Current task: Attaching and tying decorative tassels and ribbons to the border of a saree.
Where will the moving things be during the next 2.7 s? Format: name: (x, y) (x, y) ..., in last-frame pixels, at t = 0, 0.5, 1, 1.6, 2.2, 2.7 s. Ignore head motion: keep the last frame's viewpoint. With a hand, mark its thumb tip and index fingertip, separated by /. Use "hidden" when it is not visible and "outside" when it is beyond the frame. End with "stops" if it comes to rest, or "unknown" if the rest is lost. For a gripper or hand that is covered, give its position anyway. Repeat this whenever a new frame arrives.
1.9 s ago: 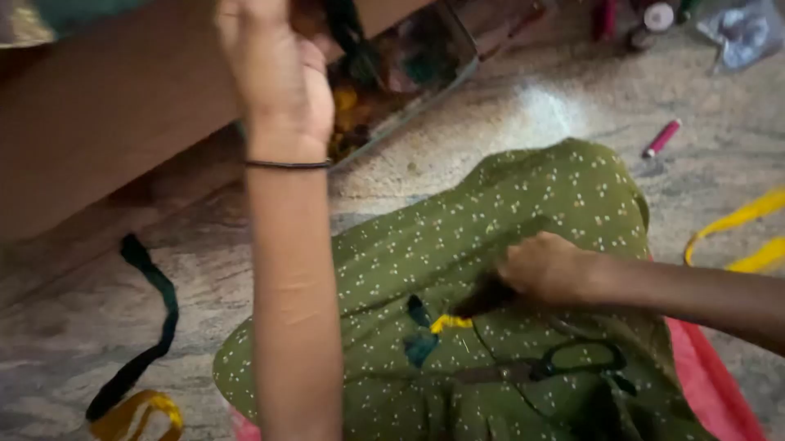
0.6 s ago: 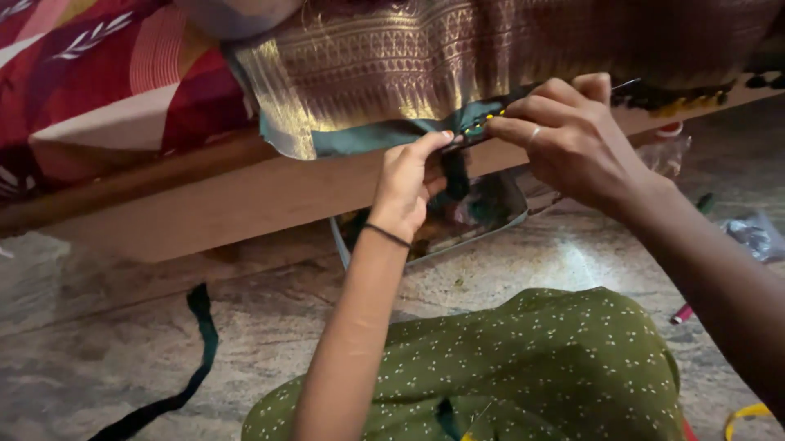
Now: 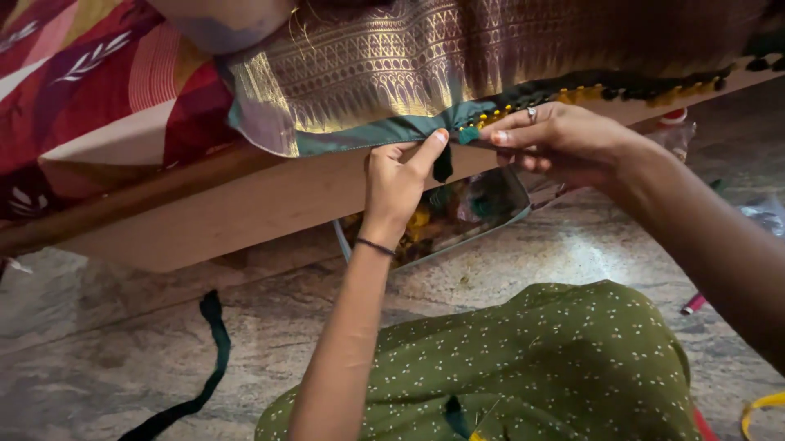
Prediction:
dark brown comb: (493, 145) (511, 265) (525, 359) stops
maroon and gold saree with tasselled border: (472, 61) (462, 65) (455, 34) stops
left hand: (441, 133)/(448, 141) (435, 145)/(452, 151) (441, 162)/(453, 161) (436, 139)/(448, 145) (431, 142)/(436, 141) (439, 147)/(440, 146)
right hand: (500, 136)/(484, 138) (515, 205)/(511, 209) (453, 158)/(438, 151) (443, 155)/(427, 157) (483, 153)/(473, 134) (380, 36)/(371, 30)

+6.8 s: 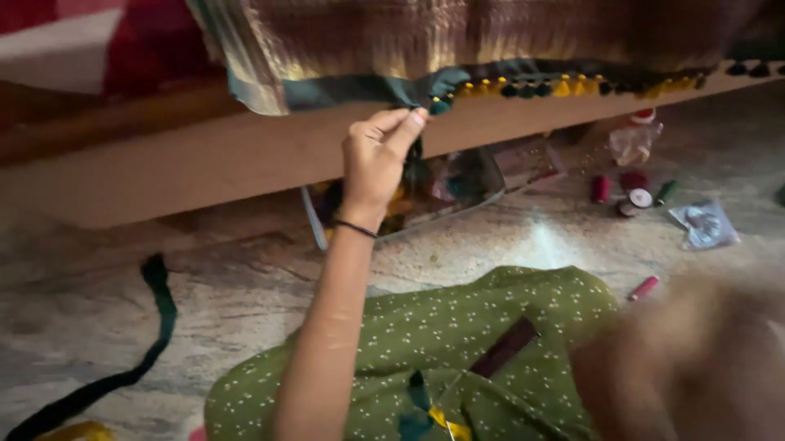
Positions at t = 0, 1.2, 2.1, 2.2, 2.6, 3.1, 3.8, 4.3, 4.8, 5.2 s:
dark green tassel thread bundle: (415, 145) (439, 137) (443, 152) (442, 155) (442, 151) (441, 147) (437, 152) (434, 156) (414, 139) (423, 139)
thin gold tying thread: hidden hidden hidden hidden (374, 48) hidden hidden hidden (418, 115) (413, 117)
left hand: (418, 113)/(420, 113) (446, 124)/(451, 128) (436, 129)/(446, 124) (433, 126)/(445, 123) (433, 132)/(432, 129) (433, 128)/(439, 128) (423, 132)/(415, 126) (430, 129)/(442, 129) (435, 117)/(418, 125) (421, 118)/(427, 130)
right hand: (730, 242)/(725, 252) (427, 83)/(430, 78) (455, 127)/(452, 119) (478, 123)/(473, 119) (396, 99)/(424, 97) (444, 130)/(440, 116) (407, 109)/(406, 101) (439, 132)/(438, 121) (437, 115)/(429, 116) (448, 127)/(443, 123)

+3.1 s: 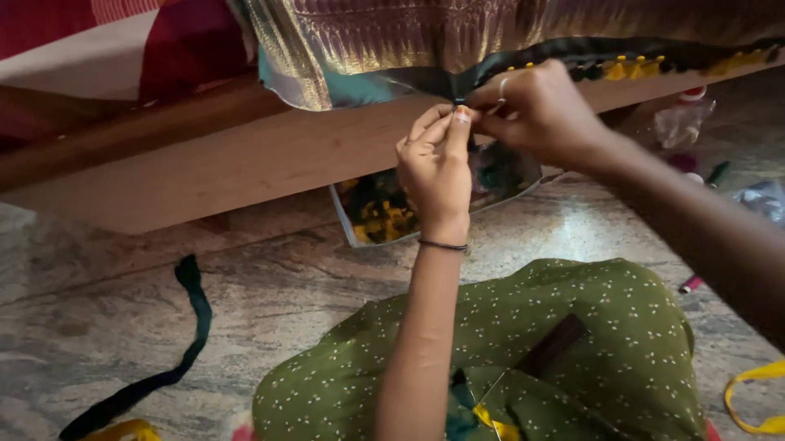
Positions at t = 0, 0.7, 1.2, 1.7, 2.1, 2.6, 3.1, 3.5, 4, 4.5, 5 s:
dark green tassel thread bundle: (470, 135) (466, 140) (463, 144) (444, 127) (451, 127) (451, 130) (458, 131) (463, 128) (468, 125) stops
thin gold tying thread: hidden hidden hidden (448, 102) (440, 105) (438, 108) (453, 103) (455, 102) (458, 100) (450, 137) (468, 98)
left hand: (462, 116)/(467, 115) (452, 119)/(443, 113) (459, 116)/(472, 116) (466, 103)/(447, 113) (449, 105)/(454, 117) (450, 107)/(446, 122) (457, 113)/(453, 116) (461, 111)/(465, 87) (451, 101)/(448, 100) (489, 103)/(494, 76) (455, 90)/(455, 91)
right hand: (473, 116)/(468, 103) (436, 96)/(434, 88) (467, 119)/(466, 108) (470, 100)/(460, 102) (479, 113)/(472, 109) (467, 89)/(470, 98) (466, 95)/(466, 103) (472, 88)/(471, 91) (477, 98)/(474, 92) (479, 102)/(474, 99) (485, 97)/(480, 96)

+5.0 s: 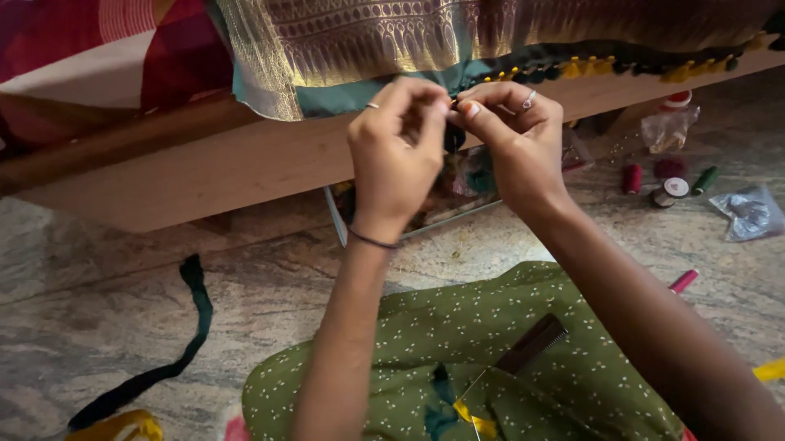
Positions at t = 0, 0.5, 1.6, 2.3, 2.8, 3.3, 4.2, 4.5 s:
left hand: (436, 97)/(436, 98) (445, 104)/(444, 109) (438, 109)/(444, 116) (430, 89)/(430, 105) (447, 98)/(442, 89) (437, 105)/(426, 100) (426, 88)/(449, 98) (459, 89)/(467, 125)
right hand: (468, 105)/(463, 103) (464, 116)/(466, 116) (466, 111)/(470, 107) (465, 115)/(465, 117) (465, 97)/(470, 84) (451, 106)/(451, 100) (490, 87)/(491, 81) (479, 88)/(478, 88)

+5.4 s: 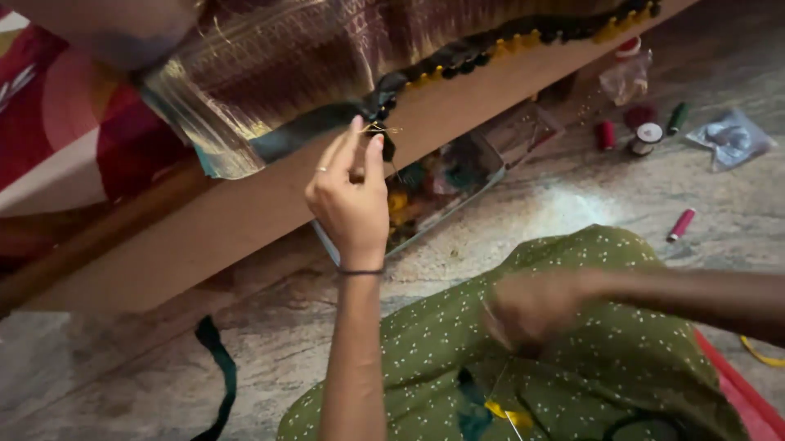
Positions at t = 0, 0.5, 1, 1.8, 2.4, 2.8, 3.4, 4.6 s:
large black-handled scissors: (607, 431) outside (597, 271) (527, 201) (530, 196) (514, 189) (514, 189) (534, 111)
dark green tassel thread bundle: (386, 145) (386, 145) (386, 145) (386, 145) (386, 145) (386, 145) (386, 145) (374, 172)
thin gold tying thread: (379, 129) (353, 148) (357, 122) (358, 125) (359, 127) hidden hidden hidden
left hand: (375, 136)/(361, 115) (365, 128)/(361, 139) (349, 135)/(352, 135) (349, 137)/(350, 136) (348, 139)/(351, 139) (347, 141)/(352, 140) (342, 142)/(344, 140) (366, 147)/(384, 145)
right hand: (529, 340)/(524, 345) outside (608, 313)/(632, 310) (545, 239)/(578, 252) (550, 238)/(575, 245) (535, 232)/(558, 238) (542, 233)/(563, 238) (589, 161)/(605, 126)

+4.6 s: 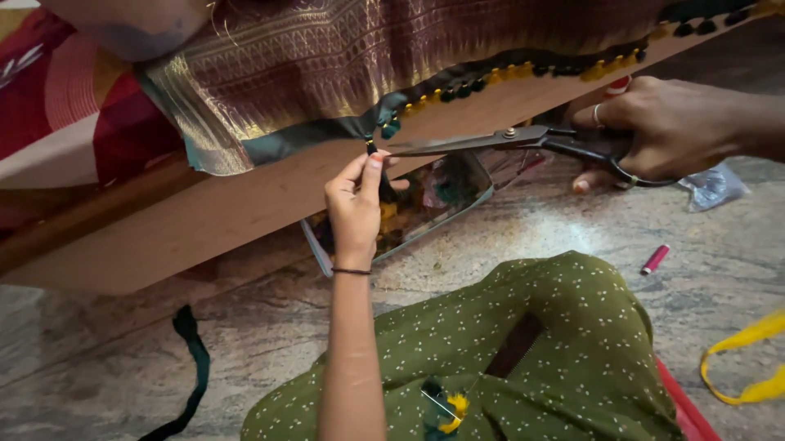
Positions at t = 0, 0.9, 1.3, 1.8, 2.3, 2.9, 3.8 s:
large black-handled scissors: (535, 137) (494, 139) (501, 140) (501, 145) (579, 364) outside hidden
dark green tassel thread bundle: (383, 179) (379, 183) (383, 186) (390, 185) (378, 201) (387, 220) hidden
left hand: (376, 156)/(393, 156) (374, 162)/(392, 162) (376, 161)/(394, 160) (381, 162)/(393, 165) (365, 182)/(379, 178) (372, 202)/(387, 197) (317, 133)/(320, 125)
right hand: (582, 188)/(599, 158) (551, 178)/(567, 154) (566, 169)/(584, 153) (567, 180)/(579, 159) (645, 393)/(637, 372) (405, 259)/(410, 247) (396, 428)/(403, 429)

